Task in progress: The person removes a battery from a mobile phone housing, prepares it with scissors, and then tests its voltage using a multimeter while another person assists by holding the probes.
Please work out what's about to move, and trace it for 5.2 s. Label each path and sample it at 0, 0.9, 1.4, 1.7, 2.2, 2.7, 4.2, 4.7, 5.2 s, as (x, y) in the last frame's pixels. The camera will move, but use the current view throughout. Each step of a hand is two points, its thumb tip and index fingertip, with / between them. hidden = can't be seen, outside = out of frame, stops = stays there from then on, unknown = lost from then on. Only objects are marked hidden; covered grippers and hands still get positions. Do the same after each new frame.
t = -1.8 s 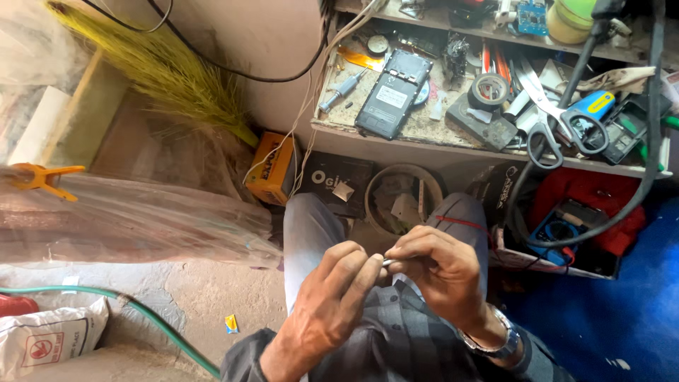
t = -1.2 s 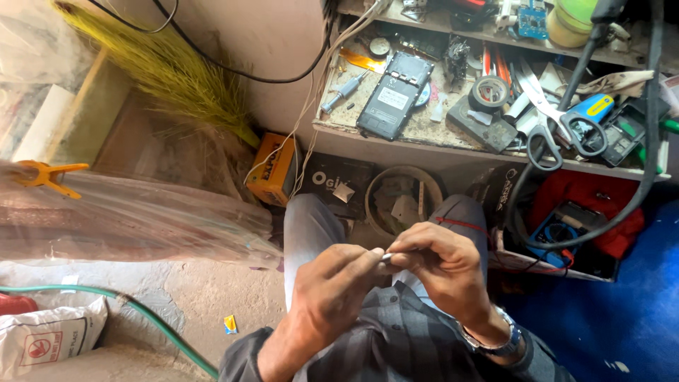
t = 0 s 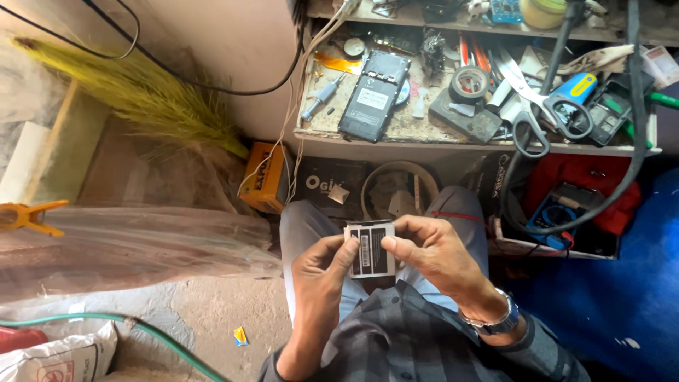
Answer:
black and white phone battery: (371, 249) (376, 253) (377, 259) (378, 259) (381, 258) (382, 258) (378, 247) (377, 247) (384, 236)
left hand: (354, 244)/(359, 236) (364, 259)/(361, 245) (365, 258)/(366, 249) (368, 259)/(365, 250) (371, 259)/(370, 249) (374, 255)/(374, 244) (359, 250)/(355, 238) (352, 249)/(356, 242) (372, 259)/(374, 251)
right hand: (388, 244)/(379, 242) (385, 258)/(379, 248) (383, 259)/(380, 248) (386, 259)/(381, 249) (386, 255)/(383, 245) (388, 257)/(385, 246) (400, 264)/(386, 224) (397, 248)/(386, 242) (404, 238)/(394, 236)

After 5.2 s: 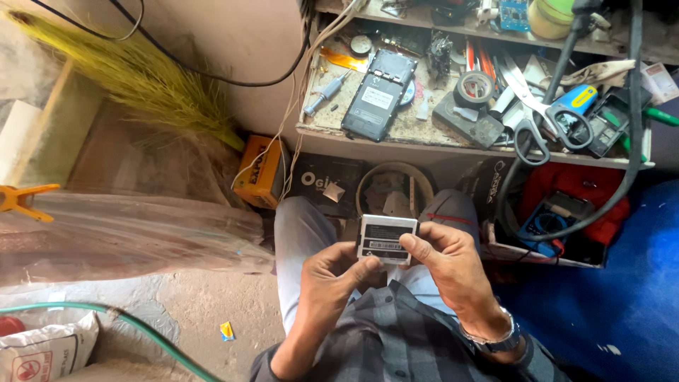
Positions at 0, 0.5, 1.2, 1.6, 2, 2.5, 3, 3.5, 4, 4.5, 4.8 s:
black and white phone battery: (386, 239) (389, 233) (374, 231) (380, 233) (374, 230) (367, 228) (349, 220) (342, 216) (347, 218) stops
grey-handled scissors: (539, 110) (539, 110) (539, 110) (539, 110) (539, 110) (546, 127) (502, 191) (394, 269) stops
left hand: (373, 261)/(374, 253) (366, 248)/(371, 246) (373, 233)/(372, 220) (375, 233)/(379, 226) (364, 226)/(374, 217) (363, 223)/(370, 213) (358, 220)/(351, 204) (347, 218)/(340, 200) (352, 222)/(347, 204) stops
right hand: (407, 242)/(396, 239) (404, 245)/(399, 241) (417, 240)/(390, 241) (410, 245)/(399, 252) (531, 150)/(558, 128) (554, 164)/(565, 140) (503, 245)/(495, 195) (393, 333)/(398, 264) (391, 323)/(395, 266) stops

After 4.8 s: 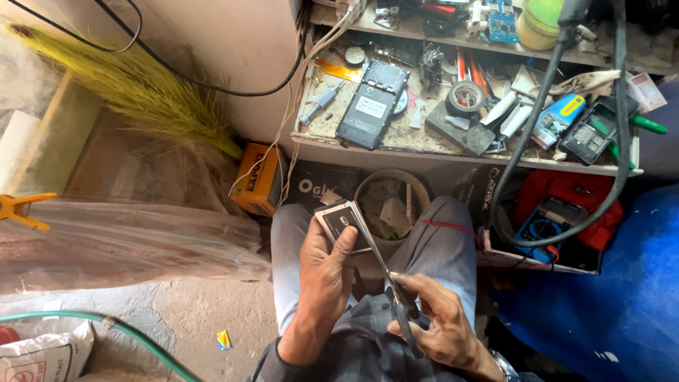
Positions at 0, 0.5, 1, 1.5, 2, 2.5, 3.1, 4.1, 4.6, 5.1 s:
black and white phone battery: (345, 228) (351, 231) (356, 236) (358, 238) (367, 244) (367, 245) (370, 246) (365, 246) stops
grey-handled scissors: (389, 279) (391, 279) (394, 278) (393, 275) (396, 274) (395, 276) (395, 278) (452, 249) (393, 282) (389, 277)
left hand: (351, 229)/(347, 212) (358, 235)/(354, 219) (365, 240)/(361, 224) (366, 241)/(362, 226) (374, 248)/(372, 230) (373, 250)/(370, 231) (376, 251)/(375, 232) (372, 248)/(368, 228) stops
right hand: (389, 330)/(392, 275) (388, 330)/(395, 276) (389, 326)/(397, 275) (389, 320)/(397, 274) (390, 325)/(398, 272) (386, 321)/(398, 274) (386, 330)/(397, 273) (428, 289)/(442, 243) (388, 325)/(394, 272) (383, 321)/(393, 274)

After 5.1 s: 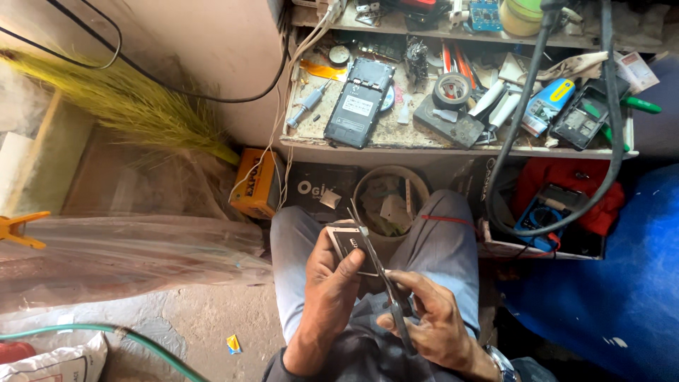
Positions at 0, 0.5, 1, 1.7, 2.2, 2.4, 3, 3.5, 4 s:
black and white phone battery: (353, 247) (354, 247) (338, 252) (347, 249) (362, 246) (372, 241) (461, 198) (448, 184) (388, 177)
grey-handled scissors: (383, 278) (383, 278) (458, 188) (522, 107) (519, 114) stops
black smartphone with open back: (360, 103) (360, 103) (360, 103) (360, 103) (360, 103) (360, 103) (360, 103) (367, 100) (361, 152)
left hand: (358, 252)/(355, 230) (357, 251)/(355, 231) (341, 254)/(339, 241) (358, 250)/(342, 224) (339, 238)/(346, 230) (346, 235)/(353, 227) (376, 118)/(335, 69) (364, 91)/(359, 94) (338, 149)/(357, 128)
right hand: (378, 323)/(387, 275) (377, 321)/(386, 276) (447, 242)/(475, 208) (496, 132)/(520, 117) (383, 251)/(374, 250) (387, 253)/(379, 247) (487, 195)/(468, 196) (475, 182)/(465, 175) (387, 203)/(402, 170)

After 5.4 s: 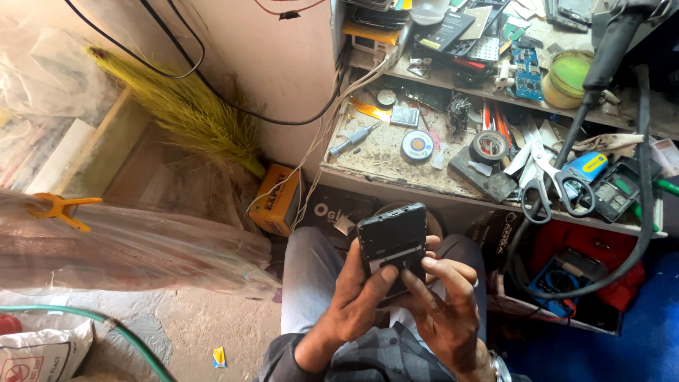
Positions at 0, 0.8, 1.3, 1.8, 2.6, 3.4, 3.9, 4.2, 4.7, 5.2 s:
black smartphone with open back: (395, 249) (387, 244) (386, 244) (395, 259) (391, 258) (383, 264) (388, 265) (393, 271) stops
left hand: (387, 271)/(394, 229) (381, 254)/(387, 222) (382, 253)/(387, 226) (391, 259)/(393, 231) (360, 254)/(392, 223) (406, 298)/(385, 242) (407, 308)/(384, 242) (405, 315)/(390, 240) stops
right hand: (397, 292)/(403, 271) (392, 297)/(400, 265) (392, 299)/(398, 266) (414, 293)/(414, 270) (417, 286)/(403, 278) (413, 274)/(404, 274) (410, 289)/(408, 285) (411, 297)/(402, 288) (409, 299)/(403, 292) (408, 300)/(405, 294)

